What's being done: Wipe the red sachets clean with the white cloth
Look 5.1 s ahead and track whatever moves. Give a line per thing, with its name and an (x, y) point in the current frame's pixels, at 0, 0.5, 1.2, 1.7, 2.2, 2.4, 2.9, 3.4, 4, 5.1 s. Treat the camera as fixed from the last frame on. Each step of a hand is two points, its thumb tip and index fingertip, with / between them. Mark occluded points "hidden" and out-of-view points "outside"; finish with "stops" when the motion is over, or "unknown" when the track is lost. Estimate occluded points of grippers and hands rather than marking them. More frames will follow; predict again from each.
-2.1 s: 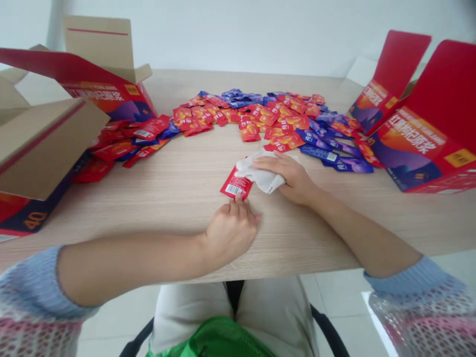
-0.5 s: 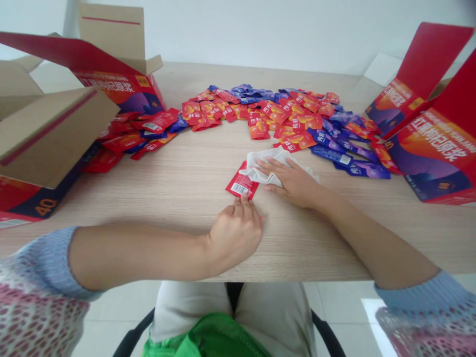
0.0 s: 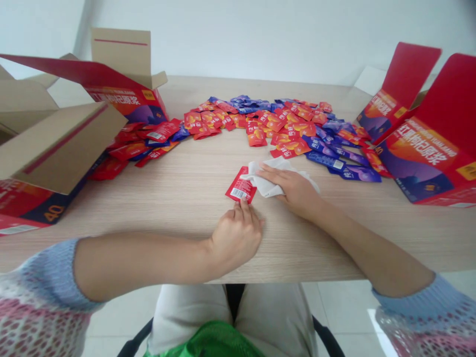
white cloth: (271, 178) (248, 178) (246, 191) (266, 168) (253, 189) (261, 178) (259, 179) (254, 176) (254, 207) (251, 195)
red sachet: (243, 184) (233, 192) (228, 189) (231, 188) (232, 196) (239, 193) (239, 193) (238, 194) (236, 187) (232, 191)
left hand: (255, 221)/(248, 208) (253, 221)/(245, 220) (246, 223)/(247, 221) (265, 232)/(242, 228) (251, 225)/(245, 228) (241, 226)/(244, 229) (251, 224)/(248, 229) (250, 226)/(247, 230) (246, 228)/(253, 225) (249, 225)/(249, 226)
right hand: (266, 191)/(253, 174) (259, 191)/(240, 180) (256, 202)/(237, 199) (277, 179)/(258, 170) (258, 198)/(241, 190) (266, 189)/(249, 177) (271, 186)/(257, 172) (261, 191)/(244, 180) (260, 207)/(236, 202) (258, 211)/(241, 203)

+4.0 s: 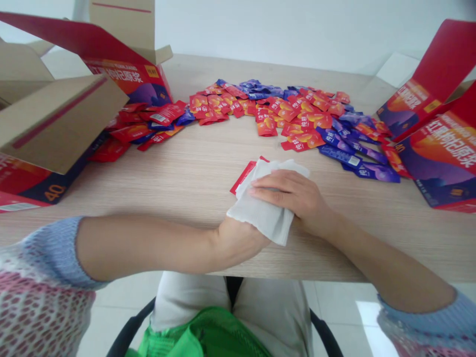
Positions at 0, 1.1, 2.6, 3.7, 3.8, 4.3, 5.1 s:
white cloth: (266, 200) (263, 187) (273, 162) (265, 166) (268, 167) (289, 163) (266, 161)
red sachet: (246, 178) (241, 182) (247, 180) hidden hidden (257, 160) (260, 157)
left hand: (255, 221)/(261, 218) (258, 218)/(258, 219) (265, 217)/(255, 216) (259, 216)/(255, 216) (265, 216)/(258, 212) (269, 217)/(258, 212) (247, 173)/(248, 172)
right hand: (273, 201)/(248, 194) (268, 204)/(252, 195) (281, 174)/(264, 163) (274, 180)/(252, 168) (275, 181)/(254, 168) (286, 167)/(276, 161) (277, 179)/(257, 157)

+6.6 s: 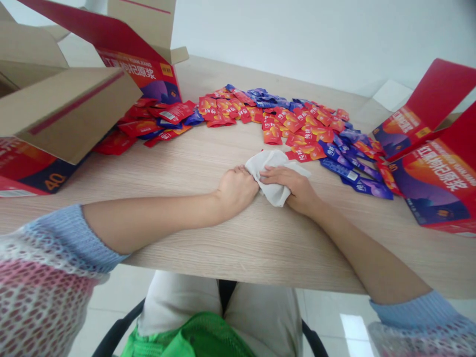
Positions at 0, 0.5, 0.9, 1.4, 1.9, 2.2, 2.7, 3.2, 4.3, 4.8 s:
white cloth: (272, 176) (284, 188) (306, 146) (278, 177) (299, 168) (299, 170) (300, 171) (290, 177) (316, 156) (290, 167)
red sachet: (263, 167) (258, 165) (261, 167) (260, 165) (262, 178) (240, 165) (182, 142) stops
red sachet: (271, 133) (271, 133) (271, 133) (271, 133) (271, 133) (271, 133) (271, 133) (271, 133) (262, 181) (266, 179)
left hand: (248, 182)/(247, 182) (246, 181)/(243, 185) (248, 179)/(246, 181) (245, 182)/(243, 186) (272, 198)/(270, 170) (245, 181)/(250, 168) (203, 153)/(204, 163) (238, 153)/(237, 157) (244, 195)/(258, 185) (259, 207)/(269, 190)
right hand: (276, 189)/(260, 183) (289, 185)/(284, 181) (311, 155)/(308, 145) (281, 188)/(263, 178) (305, 182)/(288, 171) (300, 183)/(286, 170) (303, 184)/(286, 167) (295, 189)/(277, 175) (330, 152)/(329, 148) (285, 181)/(280, 159)

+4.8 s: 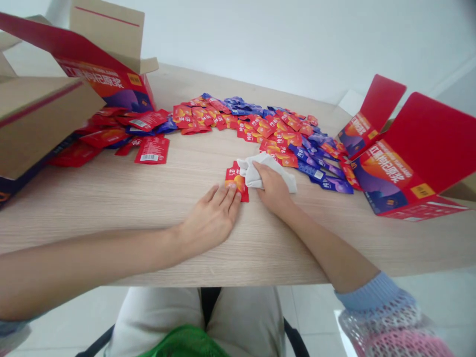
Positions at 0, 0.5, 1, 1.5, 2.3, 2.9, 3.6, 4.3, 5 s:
white cloth: (262, 171) (252, 169) (245, 175) (249, 185) (270, 164) (244, 179) (257, 168) (245, 181) (238, 191)
red sachet: (237, 183) (233, 187) (227, 188) (226, 185) (237, 181) (228, 191) (237, 182) (233, 193) (240, 183)
left hand: (232, 211)/(242, 194) (223, 216)/(232, 208) (223, 212)/(235, 200) (222, 209)/(229, 208) (222, 208)/(231, 196) (223, 206)/(228, 195) (224, 201)/(232, 193) (224, 203)/(230, 201) (224, 207)/(229, 204)
right hand: (258, 184)/(253, 164) (256, 186)/(249, 166) (249, 199)/(229, 177) (251, 204)/(230, 184) (263, 173)/(263, 167) (246, 201)/(233, 179) (263, 178)/(261, 188) (244, 205)/(230, 180) (242, 211)/(228, 191)

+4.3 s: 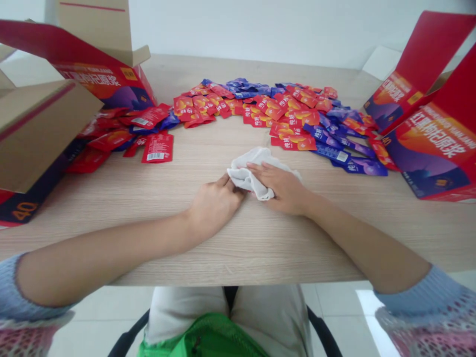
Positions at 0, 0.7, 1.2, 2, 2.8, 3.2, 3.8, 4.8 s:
white cloth: (256, 172) (249, 184) (254, 166) (249, 179) (247, 184) (257, 158) (245, 191) (248, 183)
red sachet: (244, 185) (252, 174) (249, 182) (254, 164) (249, 160) (243, 173) (249, 163) (247, 160)
left hand: (236, 197)/(242, 194) (236, 201)/(241, 197) (236, 197)/(243, 188) (227, 191)/(229, 194) (232, 195)/(233, 198) (233, 193)/(238, 187) (233, 194)/(235, 195) (231, 194)/(236, 192)
right hand: (257, 197)/(240, 172) (255, 204)/(238, 185) (263, 185)/(245, 165) (251, 200)/(237, 181) (251, 209)/(236, 184) (266, 177)/(253, 154) (256, 211)/(234, 184) (263, 204)/(240, 178)

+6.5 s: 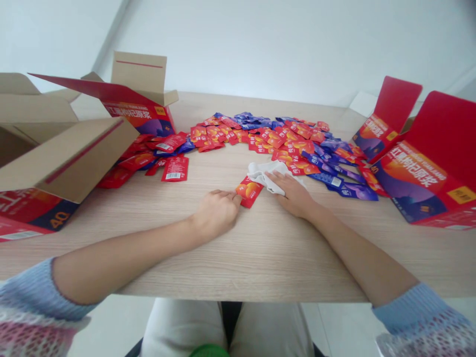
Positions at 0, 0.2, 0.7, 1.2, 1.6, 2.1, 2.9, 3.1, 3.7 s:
white cloth: (269, 177) (267, 177) (267, 176) (250, 199) (263, 182) (263, 188) (260, 198) (266, 187) (248, 206)
red sachet: (249, 190) (251, 191) (239, 173) (238, 208) (242, 197) (241, 199) (237, 200) (243, 194) (254, 189)
left hand: (233, 209)/(238, 204) (244, 211)/(241, 203) (238, 196)/(238, 187) (241, 209)/(245, 210) (236, 195)/(243, 192) (237, 199)/(248, 192) (238, 200)/(249, 191) (238, 197)/(247, 190) (239, 200)/(245, 196)
right hand: (274, 194)/(264, 176) (271, 195)/(263, 177) (276, 188)/(268, 176) (259, 217)/(242, 196) (272, 201)/(256, 181) (270, 203)/(258, 178) (267, 214)/(247, 201) (276, 202)/(256, 188) (261, 221)/(240, 195)

